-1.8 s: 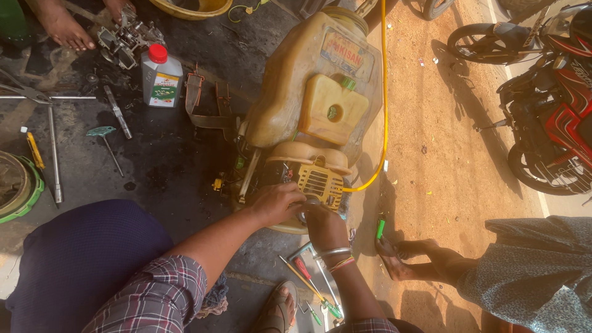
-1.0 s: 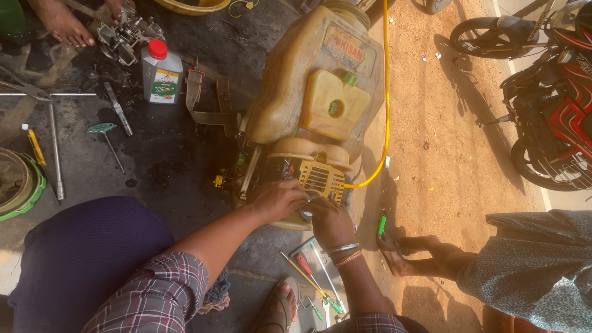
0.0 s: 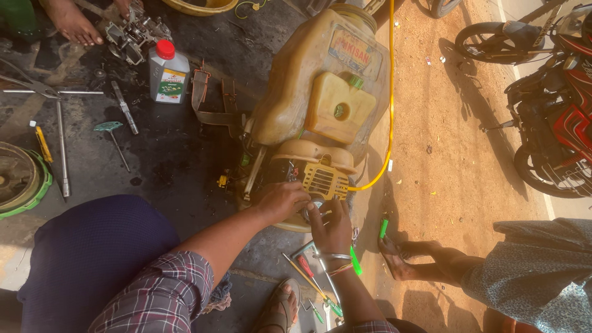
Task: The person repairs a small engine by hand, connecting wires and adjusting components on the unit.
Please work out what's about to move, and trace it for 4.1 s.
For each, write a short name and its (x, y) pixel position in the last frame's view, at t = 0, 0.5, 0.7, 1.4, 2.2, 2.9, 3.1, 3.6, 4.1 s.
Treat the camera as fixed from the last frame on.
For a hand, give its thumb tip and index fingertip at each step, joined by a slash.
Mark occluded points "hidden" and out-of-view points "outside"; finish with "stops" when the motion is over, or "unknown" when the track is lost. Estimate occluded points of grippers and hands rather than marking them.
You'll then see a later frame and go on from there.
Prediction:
left hand: (307, 205)/(308, 200) (309, 206)/(308, 201) (309, 206)/(310, 200) (307, 205)/(307, 200) (301, 203)/(301, 205) (296, 200)/(297, 198) (296, 197)/(295, 194) (289, 210)/(292, 207) (259, 186)/(259, 183)
right hand: (311, 206)/(319, 209) (314, 205)/(310, 217) (322, 210)/(315, 205) (299, 211)/(305, 204) (395, 261)/(394, 232) outside outside outside outside

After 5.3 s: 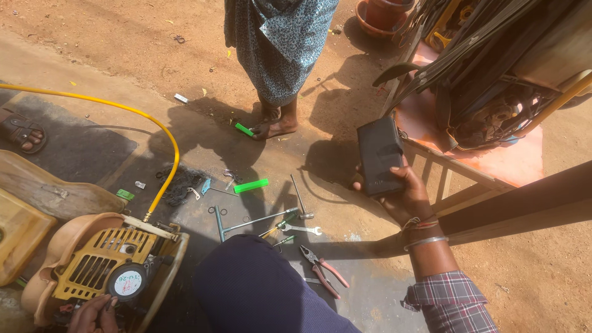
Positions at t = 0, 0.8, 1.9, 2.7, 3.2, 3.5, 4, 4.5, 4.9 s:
black phone in flip case: (381, 155) (425, 125) hidden hidden hidden hidden hidden hidden hidden
thin metal pin: hidden hidden hidden hidden hidden hidden (52, 271) (34, 261) (29, 263)
left hand: (112, 296)/(107, 297) (106, 294)/(103, 294) (85, 287)/(83, 284) (93, 298)/(99, 278) (97, 287)/(95, 272) (76, 303)/(61, 297) (89, 275)/(94, 270) (102, 271)/(97, 269) (100, 276)/(103, 277)
right hand: (390, 174)/(383, 147) (434, 133)/(446, 130) (70, 293)/(99, 296) (83, 288)/(89, 274) (106, 286)/(109, 279) (95, 286)/(88, 287) (57, 261)/(44, 250) (46, 240)/(42, 232) (47, 240)/(44, 231)

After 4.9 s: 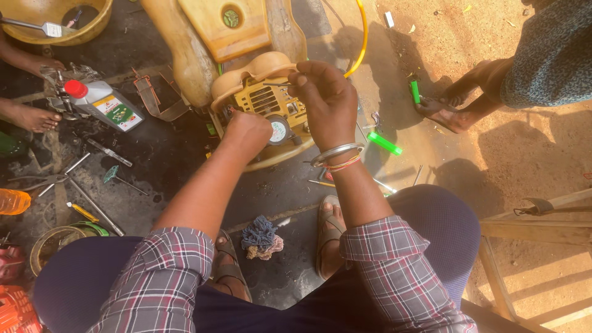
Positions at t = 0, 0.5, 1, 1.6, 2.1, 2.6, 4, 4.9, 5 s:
thin metal pin: (278, 84) (288, 84) (260, 118) (258, 121) (260, 134) (295, 135) (296, 139) stops
left hand: (254, 129)/(254, 131) (250, 135)/(251, 133) (268, 134)/(256, 116) (268, 128)/(249, 108) (261, 144)/(255, 139) (285, 128)/(291, 130) (289, 127)/(293, 125) stops
right hand: (302, 78)/(301, 69) (299, 87)/(298, 77) (270, 118)/(272, 111) (270, 123)/(268, 117) (274, 131)/(268, 128) (291, 139)/(295, 130) (290, 134)/(296, 130) (287, 141)/(297, 138) (289, 142)/(297, 133)

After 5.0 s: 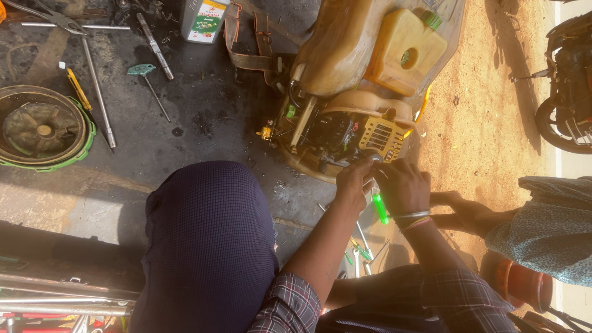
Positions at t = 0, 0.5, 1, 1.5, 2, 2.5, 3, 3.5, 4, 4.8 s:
left hand: (372, 160)/(372, 159) (368, 160)/(371, 158) (368, 162)/(371, 161) (372, 161)/(372, 163) (373, 166)/(379, 167) (376, 181)/(378, 183) (375, 180)/(376, 185) (373, 180)/(377, 184) stops
right hand: (378, 176)/(384, 172) (379, 164)/(384, 167) (376, 177)/(377, 169) (376, 174)/(379, 169) (361, 157)/(367, 157) (366, 149)/(372, 145) (360, 159)/(365, 155) (360, 156)/(365, 152) (361, 150)/(365, 152) (371, 147)/(376, 146)

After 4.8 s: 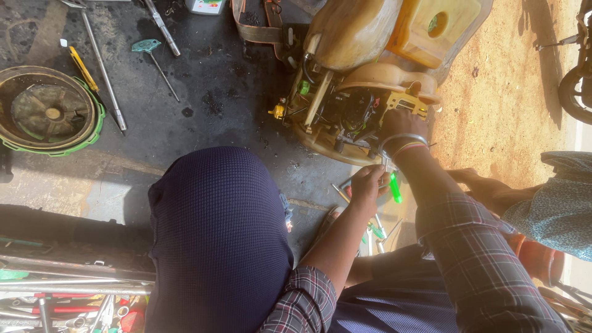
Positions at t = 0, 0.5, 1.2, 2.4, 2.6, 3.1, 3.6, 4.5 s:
thin metal pin: (384, 161) (385, 165) (384, 170) (374, 164) (374, 164) (369, 165) (364, 167) (361, 167)
left hand: (383, 167)/(384, 167) (380, 168)/(381, 167) (376, 169)/(378, 169) (373, 169)/(374, 170) (372, 170)/(373, 170) (369, 171)/(370, 172) (364, 172)/(364, 173) (362, 170)/(363, 171)

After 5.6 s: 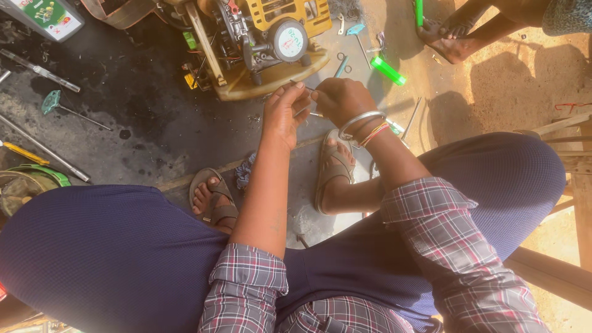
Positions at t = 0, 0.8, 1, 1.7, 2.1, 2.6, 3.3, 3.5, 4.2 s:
thin metal pin: (304, 88) (304, 78) (303, 77) (306, 76) stops
left hand: (299, 84)/(299, 85) (298, 78)/(298, 71) (297, 76)/(298, 69) (302, 73)/(308, 75) (301, 72)/(305, 67) (302, 70)/(305, 66) (302, 72)/(304, 70) (302, 73)/(293, 69) (297, 74)/(288, 63)
right hand: (317, 95)/(319, 98) (306, 79)/(314, 88) (309, 79)/(312, 90) (301, 83)/(309, 102) (313, 83)/(310, 78) (311, 73)/(327, 66) (319, 79)/(304, 71) (313, 81)/(309, 78) (322, 67)/(314, 96)

